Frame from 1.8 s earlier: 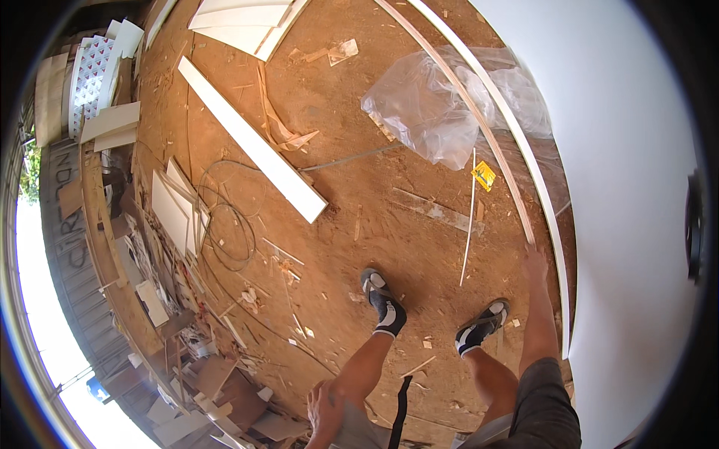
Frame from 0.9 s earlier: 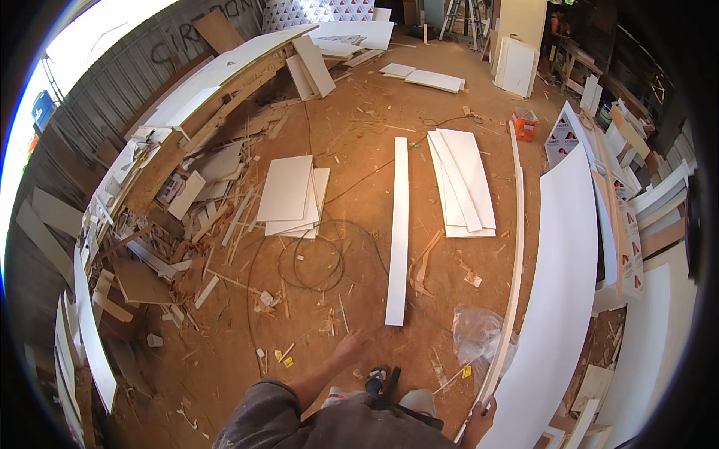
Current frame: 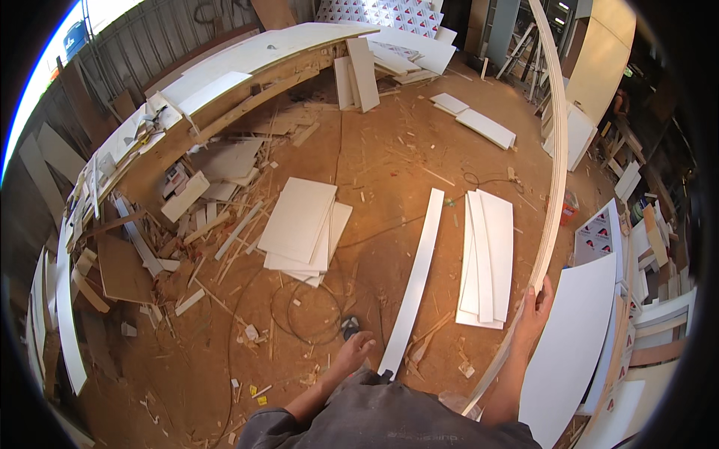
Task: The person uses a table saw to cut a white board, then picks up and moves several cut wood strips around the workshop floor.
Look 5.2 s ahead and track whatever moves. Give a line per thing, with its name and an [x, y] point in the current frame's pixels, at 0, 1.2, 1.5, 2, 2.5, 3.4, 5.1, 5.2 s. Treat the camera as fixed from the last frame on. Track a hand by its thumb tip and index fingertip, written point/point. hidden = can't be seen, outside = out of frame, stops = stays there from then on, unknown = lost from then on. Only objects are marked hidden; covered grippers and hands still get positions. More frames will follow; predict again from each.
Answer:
long white-faced wood strip: [558, 168] [421, 5] outside [343, 15] [300, 47] [253, 47] stops
left hand: [374, 341]/[370, 333] [371, 97]/[366, 100] [368, 75]/[357, 70] [307, 66]/[302, 65] [278, 51]/[272, 56] [228, 63]/[224, 65] [202, 85]/[202, 85] [202, 85]/[202, 85]
right hand: [533, 288]/[543, 275] [418, 13]/[419, 14] outside [351, 3]/[350, 7] [322, 37]/[322, 40] [258, 73]/[258, 80] [241, 87]/[239, 93] [241, 87]/[239, 93]

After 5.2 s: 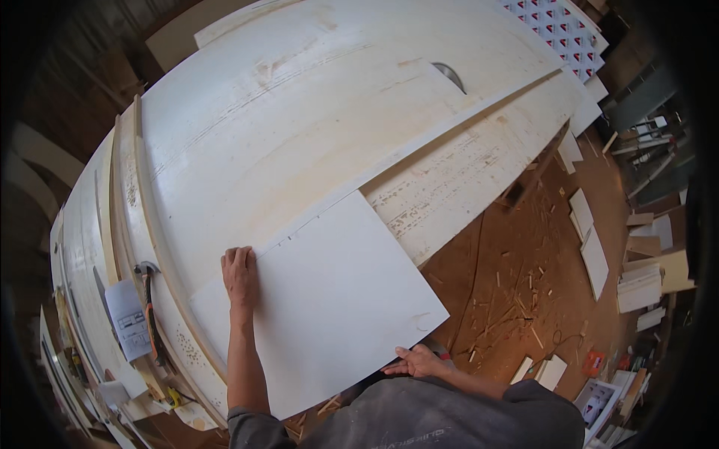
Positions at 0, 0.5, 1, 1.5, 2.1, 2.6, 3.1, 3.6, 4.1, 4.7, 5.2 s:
long white-faced wood strip: [433, 136] [397, 165] [395, 150] [436, 113] [440, 105] [510, 72] stops
square white board: [337, 301] [321, 306] [302, 304] [321, 269] [320, 261] [315, 259] [327, 278] [342, 296] [354, 297] stops
short white-faced wood strip: hidden hidden hidden hidden hidden [328, 154] [336, 169] [347, 170] [491, 175] [596, 310] [567, 378]
left hand: [253, 250]/[252, 248] [256, 243]/[256, 245] [252, 241]/[250, 237] [238, 226]/[238, 222] [235, 219]/[234, 216] [231, 212]/[230, 210] [241, 232]/[239, 229] [252, 239]/[243, 236] [380, 282]/[370, 287] [582, 308]/[578, 311] [565, 302]/[559, 301]
right hand: [399, 346]/[387, 346] [407, 332]/[399, 335] [384, 348]/[375, 351] [364, 340]/[353, 339] [359, 333]/[348, 334] [353, 326]/[341, 326] [366, 344]/[355, 345] [368, 357]/[360, 353] [448, 331]/[438, 323] [581, 323]/[571, 320] [568, 360]/[565, 356]

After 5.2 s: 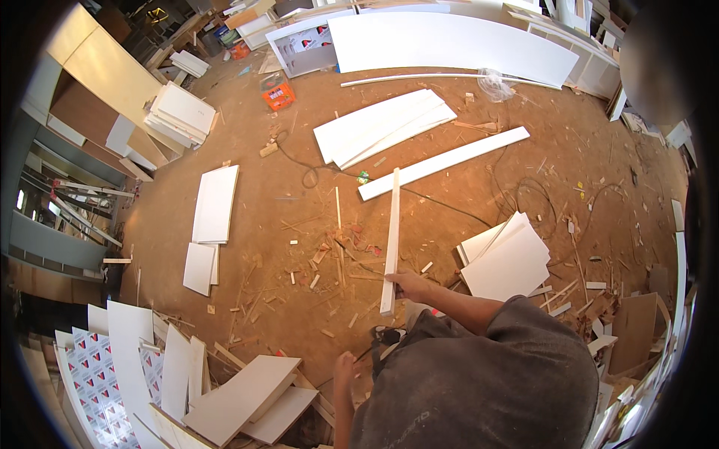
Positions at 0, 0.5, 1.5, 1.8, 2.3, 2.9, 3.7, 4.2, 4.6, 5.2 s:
long white-faced wood strip: [152, 432] [152, 432] [152, 432] [152, 432] [152, 432] outside outside outside outside [596, 339]
short white-faced wood strip: [393, 236] [404, 154] stops
left hand: [349, 353]/[353, 353] [315, 352]/[321, 354] [313, 354]/[315, 352] [308, 394]/[313, 390] [349, 395]/[355, 388] [329, 355]/[330, 345] [333, 445]/[341, 441] outside [445, 435]/[455, 426] [472, 339]/[458, 328]
right hand: [386, 275]/[384, 278] [312, 173]/[315, 188] [331, 255]/[336, 256] [254, 350]/[257, 347] outside outside outside outside outside outside

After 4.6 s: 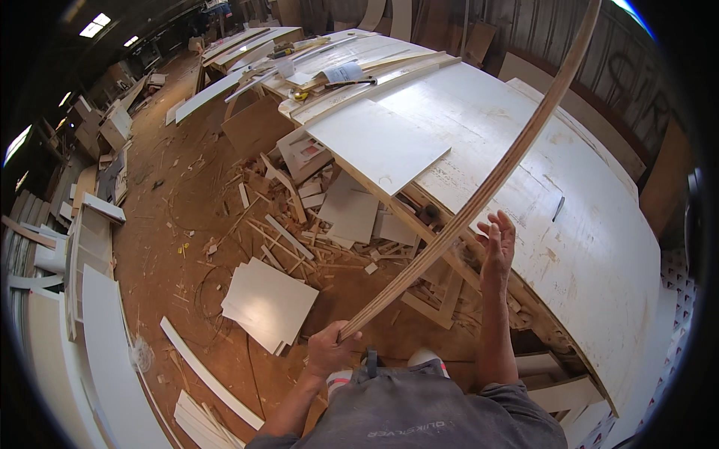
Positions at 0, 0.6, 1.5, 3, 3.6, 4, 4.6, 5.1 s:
long white-faced wood strip: [494, 180] [238, 223] [174, 290] [179, 169] [282, 78] [363, 81] hidden hidden
square white board: [376, 144] [380, 146] [376, 164] [401, 255] [403, 255] [403, 255] [403, 255] hidden
left hand: [362, 333]/[353, 328] [285, 360]/[285, 374] [233, 375]/[241, 381] [223, 259]/[230, 269] [245, 184]/[240, 195] [294, 128]/[286, 131] [413, 128]/[416, 119] [495, 322]/[505, 323]
right hand: [498, 229]/[501, 215] [409, 182]/[404, 186] [413, 207]/[418, 199] [419, 255]/[423, 242] [407, 284]/[412, 283] [412, 286]/[422, 290] [389, 323]/[395, 329] [315, 407]/[313, 405]

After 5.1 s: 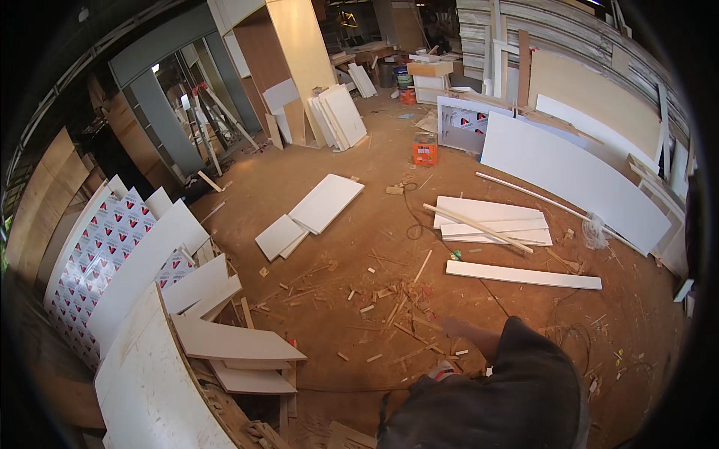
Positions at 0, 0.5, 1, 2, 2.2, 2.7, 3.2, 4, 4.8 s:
left hand: outside [328, 405]/[327, 400] [345, 388]/[344, 389] [386, 308]/[385, 314] [378, 294]/[377, 300] [359, 298]/[358, 303] stops
right hand: [440, 332]/[443, 332] [448, 397]/[450, 395] [455, 382]/[456, 381] [492, 354]/[493, 356] [480, 341]/[481, 344] [453, 315]/[453, 319] stops

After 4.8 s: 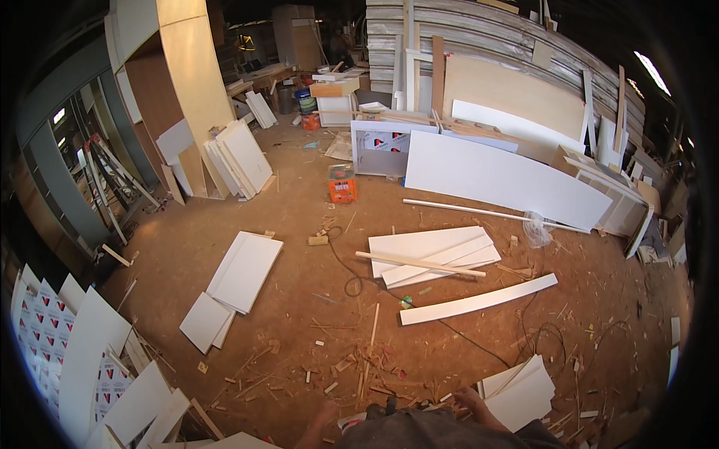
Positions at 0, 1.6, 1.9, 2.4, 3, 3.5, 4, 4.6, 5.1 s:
left hand: [337, 405]/[337, 409] [339, 402]/[339, 406] [342, 403]/[341, 406] [337, 411]/[338, 414] [334, 411]/[336, 411] [333, 433]/[335, 431] outside [343, 421]/[344, 417] [414, 353]/[406, 356]
right hand: [453, 393]/[454, 396] [452, 394]/[452, 398] [451, 397]/[452, 400] [446, 399]/[448, 402] [444, 402]/[446, 400] [449, 403]/[451, 407] [448, 398]/[449, 398] [457, 397]/[457, 397] [499, 370]/[497, 374]

